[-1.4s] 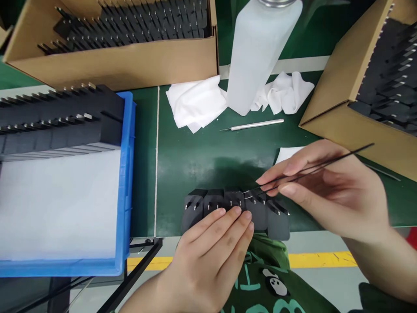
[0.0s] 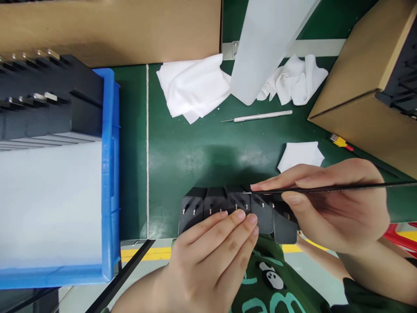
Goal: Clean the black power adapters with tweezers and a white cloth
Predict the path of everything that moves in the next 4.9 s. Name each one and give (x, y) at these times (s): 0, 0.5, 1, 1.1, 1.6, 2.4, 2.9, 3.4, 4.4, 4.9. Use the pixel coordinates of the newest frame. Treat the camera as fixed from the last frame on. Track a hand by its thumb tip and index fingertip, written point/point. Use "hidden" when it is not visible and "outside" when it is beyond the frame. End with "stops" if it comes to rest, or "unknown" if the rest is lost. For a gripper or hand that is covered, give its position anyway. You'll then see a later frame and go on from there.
black tweezers: (332, 188) (332, 189) (331, 190) (331, 190) (329, 190) (328, 189) (328, 191) (325, 190) (332, 160) (348, 171)
left hand: (236, 263)/(256, 232) (238, 264)/(257, 233) (238, 259)/(255, 233) (238, 259)/(256, 232) (237, 258)/(256, 233) (239, 256)/(256, 233) (238, 255)/(256, 232) (238, 254)/(254, 233) (243, 259)/(254, 244) (218, 219)/(240, 189)
right hand: (280, 192)/(299, 189) (278, 192)/(291, 192) (279, 193)/(294, 190) (279, 194)/(292, 189) (278, 195)/(288, 190) (275, 193)/(286, 190) (274, 194)/(280, 190) (271, 192)/(279, 189) (279, 172)/(298, 162) unknown

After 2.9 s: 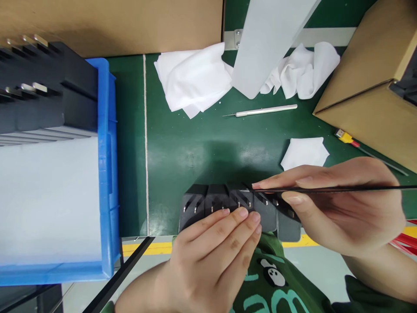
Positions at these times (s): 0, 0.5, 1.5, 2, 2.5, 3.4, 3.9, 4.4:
black tweezers: (332, 189) (327, 188) (352, 160) hidden hidden (315, 302) (317, 302) (318, 296)
pair of black power adapters: (204, 205) (204, 205) (204, 205) (204, 205) (204, 205) (207, 214) stops
left hand: (241, 254)/(259, 231) (241, 254)/(257, 231) (246, 258)/(258, 243) (222, 219)/(248, 188) (215, 262)/(181, 207) (226, 234)/(217, 203) stops
right hand: (278, 191)/(288, 188) (276, 190)/(287, 186) (285, 169)/(308, 158) unknown

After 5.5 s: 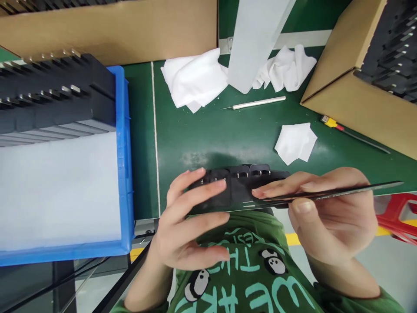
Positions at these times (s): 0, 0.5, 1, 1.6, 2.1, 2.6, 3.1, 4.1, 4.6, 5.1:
small folded white cloth: (295, 143) (295, 143) (295, 143) (295, 143) (295, 143) (295, 143) (295, 143) (292, 151) (291, 156) (291, 156)
black tweezers: (324, 194) hidden hidden (297, 147) (297, 147) (297, 147) (297, 147) (335, 160) (377, 176) (375, 177)
group of three black power adapters: (261, 180) (261, 180) (261, 180) (258, 185) (264, 183) (264, 183) (271, 187) (268, 186) (272, 185) (272, 186)
left hand: (229, 246)/(226, 218) (210, 210)/(184, 164) (215, 209)/(193, 161) (242, 198)/(231, 158) (237, 198)/(229, 164) (231, 187)/(235, 161) (268, 205)/(284, 162) (285, 199)/(273, 169) (282, 191)/(271, 170) (280, 191)/(272, 169)

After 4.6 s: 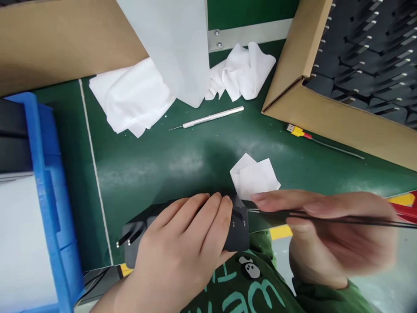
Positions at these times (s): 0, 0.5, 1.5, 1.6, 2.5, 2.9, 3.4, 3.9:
black tweezers: (336, 218) (332, 223) (328, 223) (327, 223) (358, 172) (255, 133) stops
pair of black power adapters: (147, 237) (147, 237) (146, 237) (146, 237) (146, 237) (141, 240) (134, 255) (159, 239)
group of three black power adapters: (225, 226) (226, 227) (225, 227) (225, 227) (225, 227) (225, 229) (220, 236) (210, 216)
left hand: (237, 232)/(227, 203) (235, 232)/(228, 203) (235, 231)/(227, 203) (235, 232)/(227, 203) (236, 232)/(227, 202) (239, 235)/(227, 205) (240, 258)/(229, 206) (193, 236)/(181, 202)
right hand: (289, 221)/(311, 215) (275, 219)/(291, 214) (269, 220)/(286, 209) (270, 221)/(287, 211) (295, 179)/(301, 164) (242, 206)/(241, 214) (278, 202)/(257, 192) (186, 251)/(196, 200)

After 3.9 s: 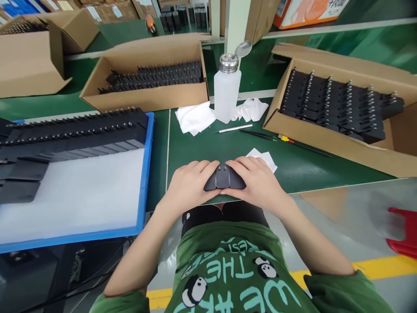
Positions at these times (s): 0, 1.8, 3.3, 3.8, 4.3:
pair of black power adapters: (206, 180) (187, 207) (187, 214) (141, 213) (177, 173)
group of three black power adapters: (233, 177) (246, 185) (229, 172) stops
left hand: (223, 187)/(218, 166) (156, 175)/(195, 177) (169, 171)/(200, 179) (138, 194)/(154, 177) (189, 172)/(174, 163)
right hand: (219, 191)/(225, 166) (254, 175)/(240, 168) (210, 231)/(178, 190) (246, 226)/(217, 199) (300, 222)/(279, 201)

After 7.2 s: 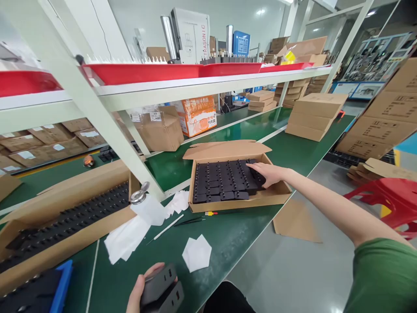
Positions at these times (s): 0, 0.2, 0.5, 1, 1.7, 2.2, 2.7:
pair of black power adapters: hidden hidden (207, 257) (256, 231) (266, 185) (265, 186) (262, 188)
group of three black power adapters: (257, 175) (256, 172) (258, 170) (260, 165) stops
right hand: (262, 187)/(247, 165) (256, 180)/(248, 166) (255, 177)/(252, 162) (253, 254)/(248, 217) (264, 177)/(262, 173) (262, 179)/(263, 178) (262, 188)/(260, 184)

